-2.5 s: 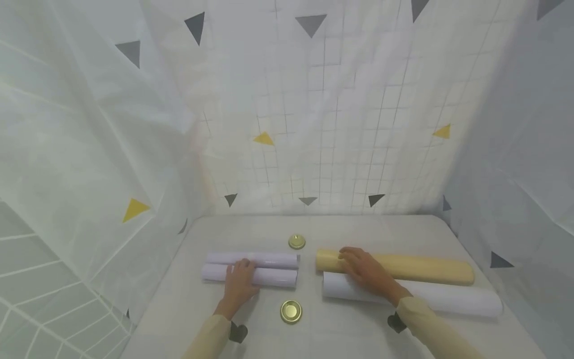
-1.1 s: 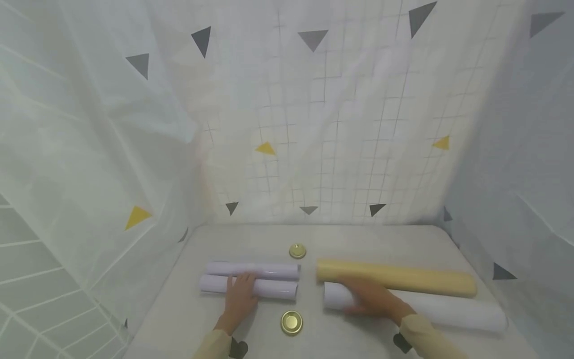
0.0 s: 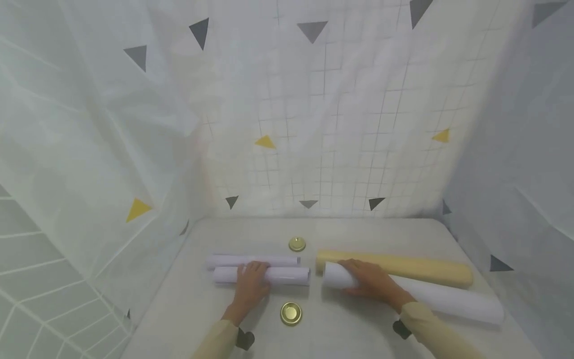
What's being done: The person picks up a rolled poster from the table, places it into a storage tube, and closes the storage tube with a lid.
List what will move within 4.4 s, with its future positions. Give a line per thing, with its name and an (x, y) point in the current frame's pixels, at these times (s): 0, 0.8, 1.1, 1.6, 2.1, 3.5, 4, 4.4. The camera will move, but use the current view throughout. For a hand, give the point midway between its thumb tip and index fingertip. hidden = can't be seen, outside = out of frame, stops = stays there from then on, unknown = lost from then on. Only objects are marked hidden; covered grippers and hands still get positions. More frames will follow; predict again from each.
rolled white poster: (262, 275) (266, 276) (269, 277) (273, 278) (276, 279) (280, 278) (289, 280) (290, 280)
white storage tube: (414, 293) (409, 293) (408, 294) (403, 293) stops
left hand: (273, 276) (279, 277) (283, 278) (289, 279) (286, 278) (266, 277) (273, 279) (273, 277)
right hand: (348, 277) (343, 280) (341, 281) (336, 281) stops

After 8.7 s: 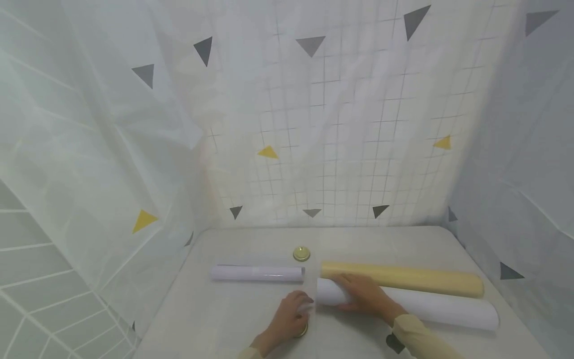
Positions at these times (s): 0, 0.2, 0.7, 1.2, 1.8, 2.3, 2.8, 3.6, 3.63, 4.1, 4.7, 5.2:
round gold metal lid: (301, 327) (301, 327) (301, 327) (294, 318) (292, 303) (291, 296) (293, 297) (304, 294) (304, 294) (311, 294) hidden hidden
left hand: (317, 310) (315, 319) (307, 330) (305, 319) (304, 305) (301, 299) (302, 283) (313, 284) (313, 284) (317, 279) (323, 281) (323, 282)

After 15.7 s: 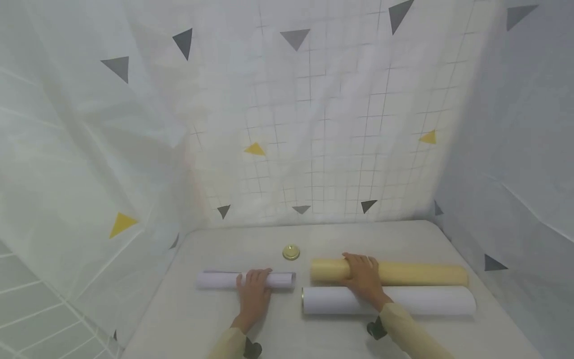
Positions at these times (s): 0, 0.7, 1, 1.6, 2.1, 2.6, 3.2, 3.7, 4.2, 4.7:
rolled white poster: (247, 280) (261, 277) (266, 275) (268, 275) (269, 274) (272, 272) (280, 273) (286, 273) stops
left hand: (275, 280) (292, 273) (297, 273) (297, 273) (275, 273) (273, 274) (289, 272) (297, 272) (283, 271) (273, 271)

